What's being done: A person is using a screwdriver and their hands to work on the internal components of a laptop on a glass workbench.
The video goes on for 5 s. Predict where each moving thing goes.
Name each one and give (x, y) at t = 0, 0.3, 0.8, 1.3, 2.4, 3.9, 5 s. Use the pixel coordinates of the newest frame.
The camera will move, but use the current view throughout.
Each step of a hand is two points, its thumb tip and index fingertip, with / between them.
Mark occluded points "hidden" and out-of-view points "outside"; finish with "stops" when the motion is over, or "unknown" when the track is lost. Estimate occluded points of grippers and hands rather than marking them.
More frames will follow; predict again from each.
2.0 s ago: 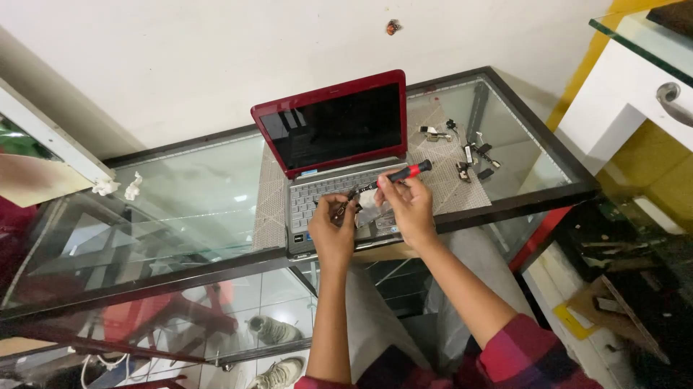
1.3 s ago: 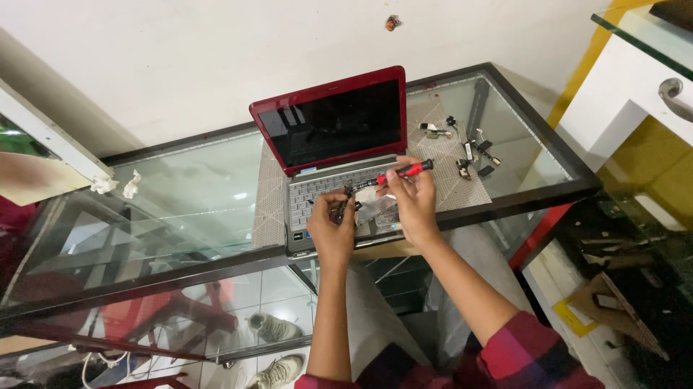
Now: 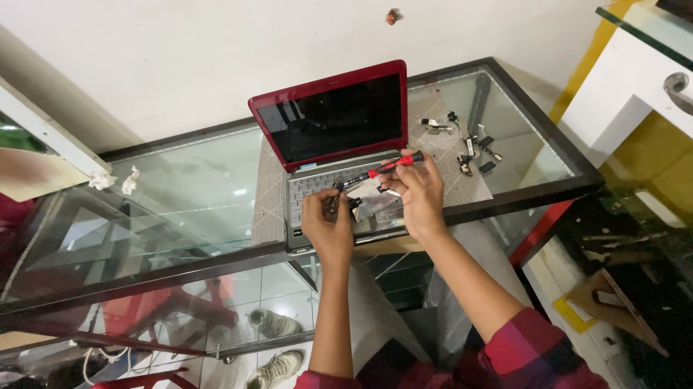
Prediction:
left hand: (340, 194)/(336, 193) (338, 195)/(333, 196) (336, 195)/(332, 196) (338, 195)/(333, 196) (337, 194)/(331, 193) (342, 195)/(335, 191) (340, 197)/(325, 183)
right hand: (399, 167)/(406, 152) (397, 166)/(407, 156) (396, 166)/(410, 147) (400, 163)/(408, 145) (404, 163)/(414, 143) (412, 162)/(404, 157) (396, 170)/(403, 153)

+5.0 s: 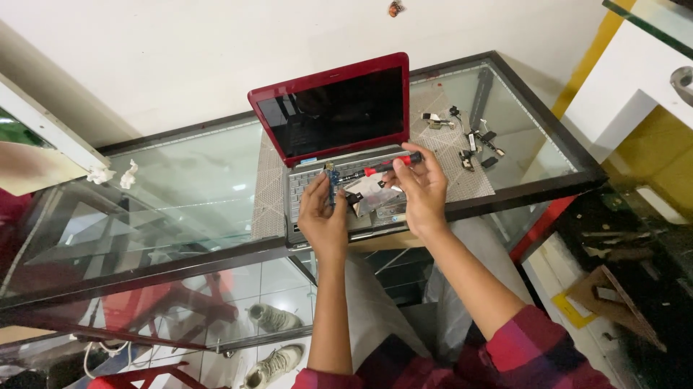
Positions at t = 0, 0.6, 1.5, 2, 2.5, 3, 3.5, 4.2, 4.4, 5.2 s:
red and black precision screwdriver: (381, 169) (382, 168) (387, 166) (393, 168) (397, 166) (396, 167) (397, 167) (396, 154) (393, 158) (397, 165)
small circuit board with cable bundle: (335, 185) (334, 184) (339, 186) (334, 189) (338, 186) (340, 187) (344, 188) (349, 198) (349, 197) (340, 193)
left hand: (341, 191)/(326, 177) (341, 189)/(327, 179) (344, 191)/(333, 179) (330, 187)/(329, 179) (337, 193)/(334, 177) (336, 188)/(336, 181) (341, 193)/(341, 181) (342, 198)/(346, 192) (344, 197)/(344, 193) (339, 191)/(337, 191)
right hand: (397, 164)/(405, 147) (398, 162)/(403, 153) (402, 162)/(407, 153) (416, 156)/(413, 158) (428, 153)/(421, 155) (428, 154)/(419, 156) (424, 154)/(417, 156) (398, 171)/(407, 166) (398, 180)/(396, 152) (394, 168)/(400, 164)

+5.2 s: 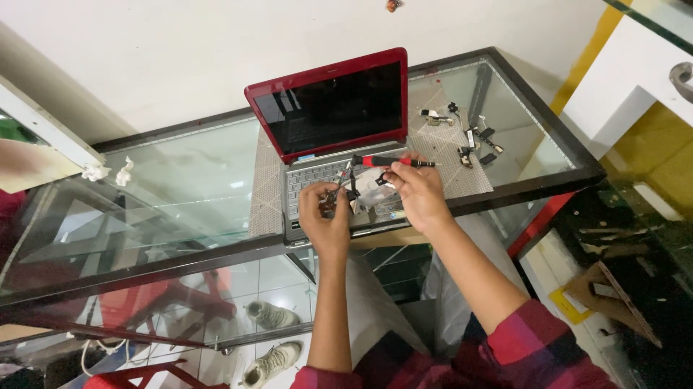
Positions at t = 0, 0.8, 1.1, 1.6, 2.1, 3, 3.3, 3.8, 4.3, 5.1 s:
red and black precision screwdriver: (395, 162) (391, 153) (391, 153) (388, 154) (395, 160) (395, 156) (385, 168) (383, 170) (384, 163) (379, 168)
left hand: (338, 188)/(335, 188) (340, 186)/(336, 183) (338, 186)/(341, 185) (337, 186)/(337, 184) (348, 193)/(353, 189) (332, 211)/(345, 187) (335, 210)/(346, 190) (330, 192)/(345, 179) (345, 189)/(350, 183) (339, 189)/(345, 183)
right hand: (393, 166)/(399, 161) (421, 154)/(389, 142) (415, 160)/(390, 141) (391, 166)/(394, 140) (407, 155)/(403, 148) (401, 159)/(394, 142) (390, 184)/(378, 162) (391, 173)/(375, 155) (394, 162)/(381, 153) (390, 166)/(390, 158)

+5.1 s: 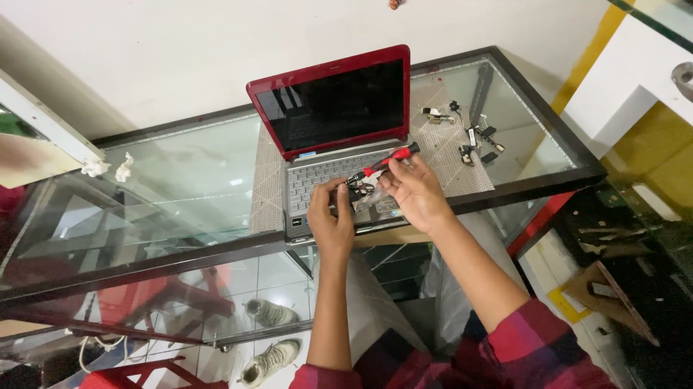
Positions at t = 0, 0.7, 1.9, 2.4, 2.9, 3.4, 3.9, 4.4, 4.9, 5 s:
red and black precision screwdriver: (380, 165) (385, 163) (341, 185) (368, 172) (382, 171) (383, 159) (387, 165) (388, 167) (382, 168) (381, 168)
left hand: (340, 186)/(347, 180) (357, 187)/(358, 194) (334, 189)/(330, 193) (374, 199)/(362, 177) (357, 188)/(355, 183) (373, 199)/(362, 193) stops
right hand: (391, 164)/(391, 155) (396, 159)/(396, 161) (368, 194)/(367, 184) (366, 204)/(368, 144) (375, 180)/(379, 138) (365, 192)/(380, 147) (385, 164)/(382, 163) (393, 158)/(377, 161) (387, 167)/(386, 151) (386, 168)/(386, 148)

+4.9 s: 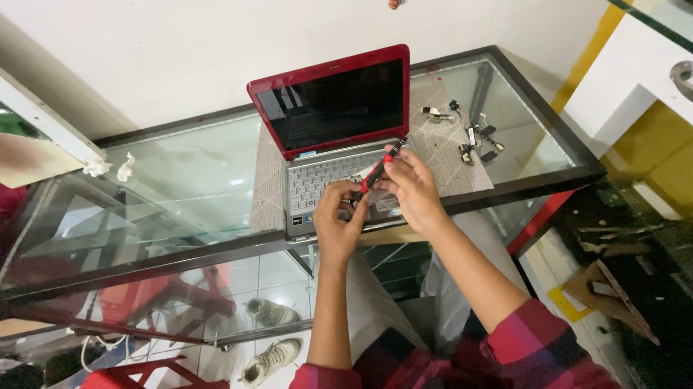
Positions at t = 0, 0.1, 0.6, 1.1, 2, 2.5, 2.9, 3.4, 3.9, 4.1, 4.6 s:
left hand: (366, 196)/(360, 189) (370, 196)/(363, 189) (370, 198)/(364, 189) (371, 199)/(365, 192) (371, 196)/(362, 190) (374, 203)/(362, 189) (374, 202)/(367, 191) (350, 193)/(362, 196) (348, 194)/(361, 197) (348, 194)/(359, 197) (363, 197)/(363, 186)
right hand: (386, 166)/(386, 149) (386, 166)/(385, 147) (372, 184)/(383, 146) (372, 185)/(381, 147) (375, 177)/(381, 143) (379, 171)/(375, 148) (401, 154)/(374, 154) (383, 165)/(376, 160) (418, 149)/(379, 162) (411, 149)/(377, 163) (404, 150)/(398, 154)

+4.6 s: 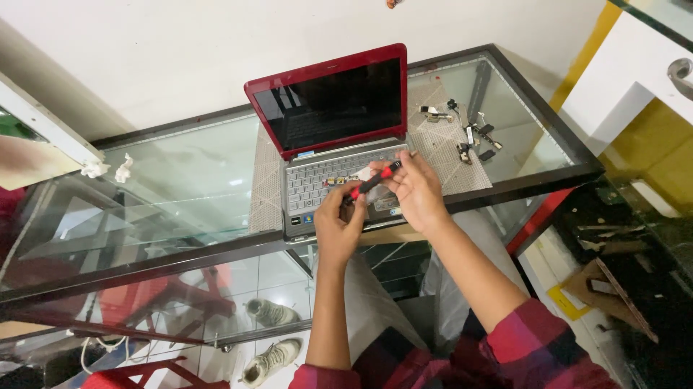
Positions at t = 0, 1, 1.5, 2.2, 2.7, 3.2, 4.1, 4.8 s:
left hand: (362, 197)/(362, 186) (368, 202)/(362, 189) (374, 204)/(367, 189) (371, 203)/(367, 190) (370, 201)/(363, 187) (369, 201)/(365, 187) (368, 199)/(357, 186) (364, 194)/(364, 185)
right hand: (403, 150)/(396, 153) (390, 166)/(402, 133) (393, 163)/(391, 147) (394, 169)/(400, 134) (389, 163)/(386, 145) (390, 160)/(380, 146) (358, 203)/(377, 147) (394, 159)/(385, 147)

